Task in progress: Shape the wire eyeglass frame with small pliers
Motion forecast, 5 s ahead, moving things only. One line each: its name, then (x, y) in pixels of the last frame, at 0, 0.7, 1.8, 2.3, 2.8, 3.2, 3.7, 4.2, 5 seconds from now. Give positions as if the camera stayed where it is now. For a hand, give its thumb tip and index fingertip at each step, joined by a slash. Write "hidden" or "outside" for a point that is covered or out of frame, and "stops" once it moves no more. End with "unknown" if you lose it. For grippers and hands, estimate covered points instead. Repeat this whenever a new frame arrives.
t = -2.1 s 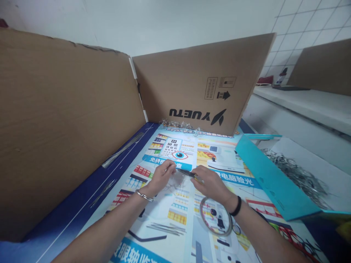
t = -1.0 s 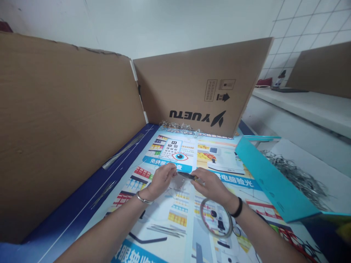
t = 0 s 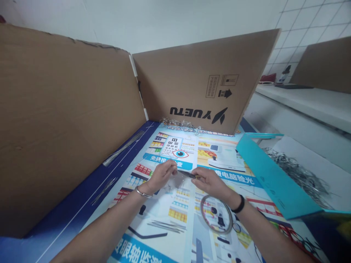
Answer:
left hand: (175, 166)/(176, 171) (175, 166)/(176, 172) (175, 166)/(177, 169) (175, 165)/(176, 169) (176, 167)/(177, 171) (175, 166)/(176, 170) (179, 172)/(177, 170) (179, 169)/(177, 170) (180, 172)/(179, 167)

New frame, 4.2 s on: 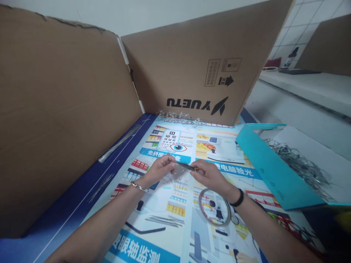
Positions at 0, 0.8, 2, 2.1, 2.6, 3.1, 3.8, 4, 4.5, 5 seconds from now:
thin wire eyeglass frame: (176, 170) (176, 171) (172, 173) (172, 172) (173, 172) (172, 172) (173, 174) (172, 175) stops
right hand: (193, 173)/(190, 169) (192, 173)/(190, 169) (191, 174)/(188, 170) (192, 174)/(189, 170) (192, 174)/(188, 170) (192, 174)/(189, 170) (190, 178)/(188, 174) (190, 177)/(189, 176) stops

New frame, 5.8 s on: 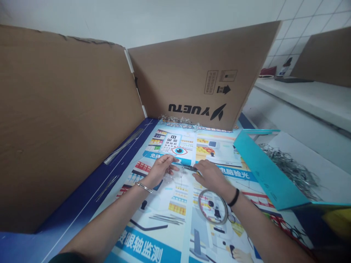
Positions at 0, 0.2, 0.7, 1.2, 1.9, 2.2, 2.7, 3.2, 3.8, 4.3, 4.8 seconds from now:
thin wire eyeglass frame: (177, 172) (177, 171) (176, 172) (175, 172) (183, 178) (182, 178) (177, 180) (177, 182) (184, 186) (181, 186) (181, 184)
left hand: (173, 158)/(176, 160) (174, 159)/(177, 162) (176, 160)/(178, 162) (176, 163)/(178, 164) (181, 166)/(185, 168) (180, 166)/(183, 167) (175, 167)/(178, 171) (173, 172)/(172, 176) (180, 185)/(184, 183) (177, 188)/(183, 177) (180, 193)/(180, 173)
right hand: (195, 174)/(195, 169) (195, 174)/(195, 170) (195, 174)/(195, 169) (195, 173)/(194, 166) (193, 163)/(183, 172) (190, 172)/(187, 171) (184, 179)/(182, 174) (189, 175)/(182, 174) (188, 177)/(184, 176) (184, 178)/(182, 181) (183, 181)/(180, 176)

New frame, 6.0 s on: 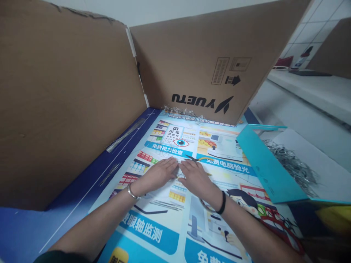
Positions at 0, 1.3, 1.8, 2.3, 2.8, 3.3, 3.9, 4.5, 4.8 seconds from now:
thin wire eyeglass frame: (179, 172) (181, 173) (175, 169) (173, 171) (172, 167) stops
left hand: (175, 176)/(179, 164) (175, 178)/(180, 155) (175, 178)/(174, 156) (175, 180)/(174, 155) (175, 182)/(173, 154) (165, 163)/(167, 159) (164, 161)/(164, 165) (163, 161)/(163, 164) (159, 155)/(160, 153)
right hand: (179, 178)/(178, 165) (180, 181)/(179, 159) (181, 181)/(179, 160) (180, 182)/(177, 166) (177, 168)/(171, 159) (177, 164)/(174, 162) (178, 163)/(173, 163) (178, 163)/(173, 161) (179, 160)/(173, 157)

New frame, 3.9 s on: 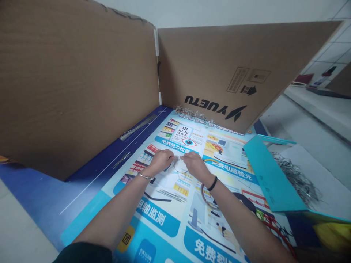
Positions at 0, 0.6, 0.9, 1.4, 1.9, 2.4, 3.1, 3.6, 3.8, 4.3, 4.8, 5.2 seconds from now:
left hand: (173, 156)/(172, 160) (172, 156)/(171, 159) (170, 149)/(171, 148) (177, 158)/(183, 155) (177, 166)/(182, 156) (177, 165)/(181, 156) (182, 170)/(184, 156) (182, 170)/(184, 156) (182, 170)/(183, 157) (182, 168)/(184, 157) (177, 157)/(181, 151) (173, 152)/(176, 150)
right hand: (185, 161)/(180, 159) (185, 160)/(180, 158) (187, 157)/(182, 154) (187, 160)/(179, 157) (186, 159)/(183, 158) (187, 159)/(184, 159) (187, 160)/(183, 158) (185, 162)/(181, 154) (185, 163)/(181, 153) (186, 160)/(182, 154) (188, 158)/(182, 154) (194, 154)/(189, 152)

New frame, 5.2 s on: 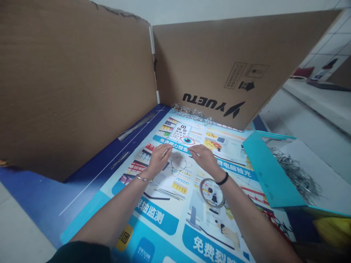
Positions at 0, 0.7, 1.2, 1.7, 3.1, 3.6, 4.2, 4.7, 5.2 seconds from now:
thin wire eyeglass frame: (180, 165) (187, 165) (186, 167) (182, 168) (182, 168) (182, 168) (181, 161) (181, 156) (181, 156)
left hand: (171, 151)/(174, 148) (183, 165)/(190, 159) (188, 170)/(188, 158) (189, 172)/(189, 158) unknown
right hand: (192, 152)/(187, 150) (192, 153)/(187, 152) (193, 153)/(188, 152) (201, 146)/(198, 145) (205, 165)/(203, 158) (186, 159)/(184, 155) (183, 152)/(182, 156) (183, 151)/(183, 153) (182, 152)/(182, 152)

